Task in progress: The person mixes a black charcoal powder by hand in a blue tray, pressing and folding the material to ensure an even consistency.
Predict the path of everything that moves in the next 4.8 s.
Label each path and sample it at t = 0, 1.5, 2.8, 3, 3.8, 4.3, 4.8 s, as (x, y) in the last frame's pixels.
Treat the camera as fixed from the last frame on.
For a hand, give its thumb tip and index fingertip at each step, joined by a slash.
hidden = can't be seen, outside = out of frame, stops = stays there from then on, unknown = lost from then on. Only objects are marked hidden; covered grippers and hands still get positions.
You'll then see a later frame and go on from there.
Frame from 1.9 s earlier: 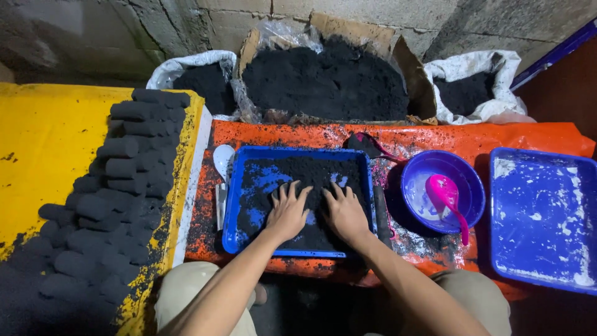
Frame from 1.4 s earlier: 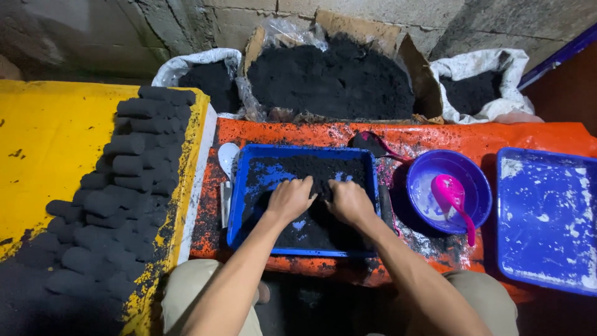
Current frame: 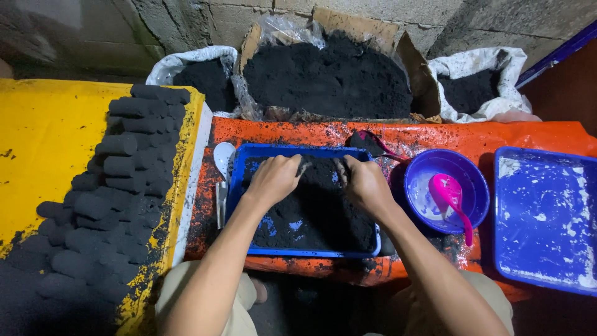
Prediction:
left hand: (292, 171)/(298, 159) (307, 165)/(286, 181) (305, 176)/(303, 170) (316, 180)/(304, 185) (346, 243)/(354, 219) (307, 199)/(305, 187) (295, 185)/(295, 167)
right hand: (339, 171)/(343, 173) (309, 208)/(306, 203) (336, 173)/(336, 172) (334, 170)/(338, 170) (341, 185)/(342, 160) (307, 214)/(322, 174) (294, 227)/(294, 219)

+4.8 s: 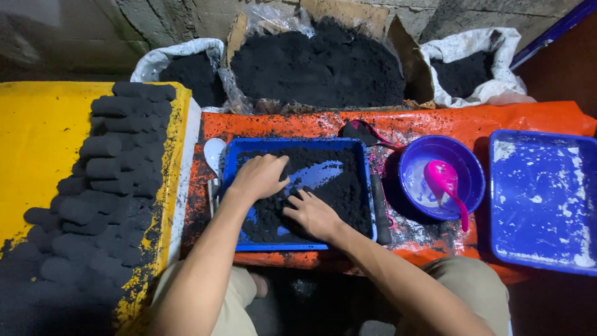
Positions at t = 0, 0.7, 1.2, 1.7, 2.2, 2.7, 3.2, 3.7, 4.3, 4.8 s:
left hand: (286, 179)/(286, 161) (293, 182)/(299, 162) (297, 174)/(298, 148) (300, 169)/(300, 152) (289, 169)/(291, 148) (287, 158)/(287, 143) (273, 156)/(272, 149) (277, 177)/(282, 160) (362, 242)/(365, 195) (354, 220)/(356, 192)
right hand: (288, 221)/(289, 213) (327, 177)/(330, 174) (340, 174)/(333, 151) (327, 172)/(327, 157) (329, 165)/(331, 163) (328, 171)/(325, 155) (260, 226)/(255, 196) (315, 180)/(315, 175) (334, 152)/(332, 146) (318, 163)/(317, 156)

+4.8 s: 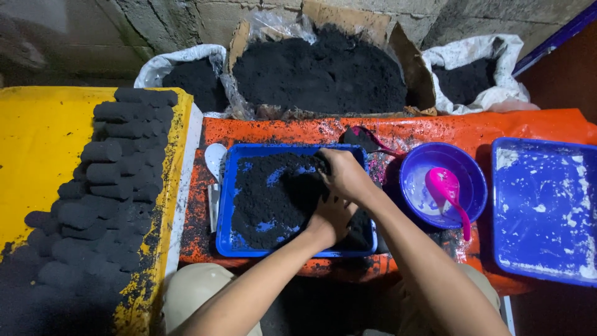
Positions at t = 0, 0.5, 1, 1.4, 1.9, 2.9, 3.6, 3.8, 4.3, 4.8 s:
left hand: (353, 228)/(355, 200) (314, 181)/(309, 175) (292, 177)/(300, 158) (286, 165)/(284, 148) (286, 168)/(286, 156) (285, 172)/(284, 153) (294, 171)/(292, 157) (279, 180)/(288, 155) (291, 160)/(278, 177) (289, 222)/(270, 172)
right hand: (317, 170)/(316, 163) (330, 165)/(334, 169) (335, 162)/(335, 162) (328, 174)/(328, 161) (323, 173)/(327, 172) (320, 187)/(315, 168) (323, 179)/(318, 159) (326, 178)/(326, 163) (317, 187)/(313, 161) (328, 178)/(334, 178)

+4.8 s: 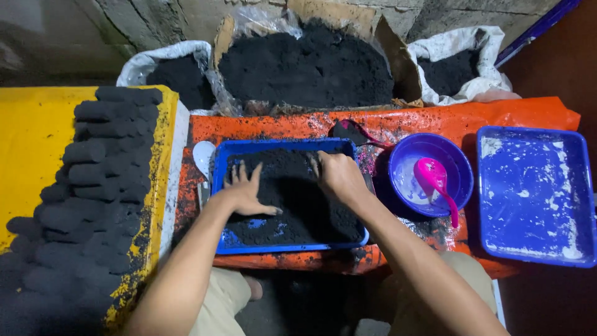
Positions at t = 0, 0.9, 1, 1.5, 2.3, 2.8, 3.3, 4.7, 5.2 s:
left hand: (280, 214)/(260, 165) (282, 199)/(288, 187) (285, 200)/(282, 187) (288, 180)/(293, 176) (260, 168)/(264, 139) (280, 151)/(272, 159) (267, 163)/(268, 149) (318, 210)/(310, 214) (288, 189)/(290, 166)
right hand: (317, 170)/(324, 169) (308, 201)/(307, 195) (308, 197)/(310, 190) (317, 180)/(317, 168) (318, 179)/(314, 150) (311, 160)/(318, 158) (272, 208)/(278, 164) (314, 163)/(313, 149) (325, 170)/(318, 153)

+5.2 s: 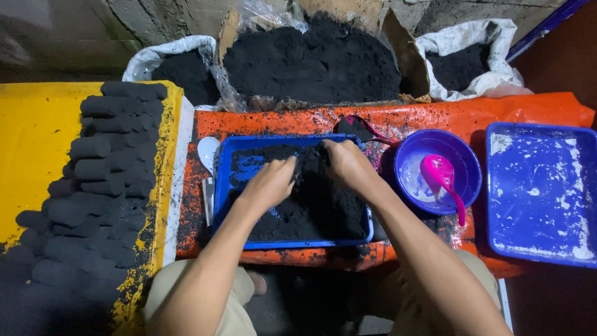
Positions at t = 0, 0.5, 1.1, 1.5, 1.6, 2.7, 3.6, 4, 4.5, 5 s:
left hand: (292, 187)/(294, 163) (278, 167)/(281, 148) (280, 161)/(275, 172) (280, 159)/(278, 150) (277, 164)/(275, 140) (273, 163)/(279, 147) (285, 171)/(287, 158) (299, 236)/(293, 169) (311, 215)/(313, 188) (305, 191)/(304, 171)
right hand: (329, 168)/(323, 150) (321, 168)/(315, 151) (315, 166)/(315, 156) (322, 171)/(322, 165) (323, 178)/(318, 159) (321, 171)/(320, 158) (318, 180)/(325, 165) (310, 214)/(311, 180) (322, 177)/(324, 162) (327, 178)/(328, 160)

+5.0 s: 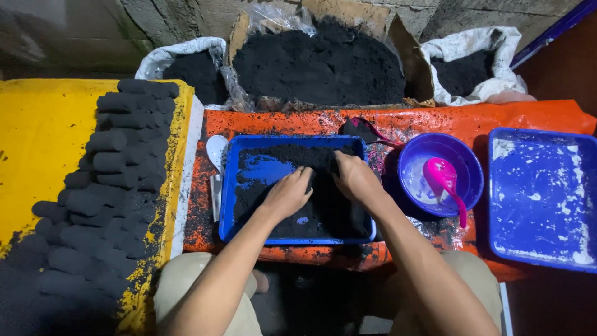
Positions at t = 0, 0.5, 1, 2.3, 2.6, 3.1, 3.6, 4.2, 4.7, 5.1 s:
left hand: (311, 189)/(311, 170) (302, 194)/(280, 165) (307, 217)/(307, 180) (298, 173)/(297, 154) (295, 179)/(295, 157) (296, 159)/(294, 153) (287, 166)/(291, 153) (286, 166)/(288, 157) (283, 172)/(283, 159) (277, 174)/(274, 161)
right hand: (334, 177)/(335, 159) (308, 193)/(317, 158) (315, 220)/(311, 186) (324, 179)/(325, 157) (327, 183)/(324, 158) (321, 175)/(324, 164) (334, 166)/(335, 163) (341, 172)/(336, 157) (298, 192)/(311, 162) (304, 195)/(300, 191)

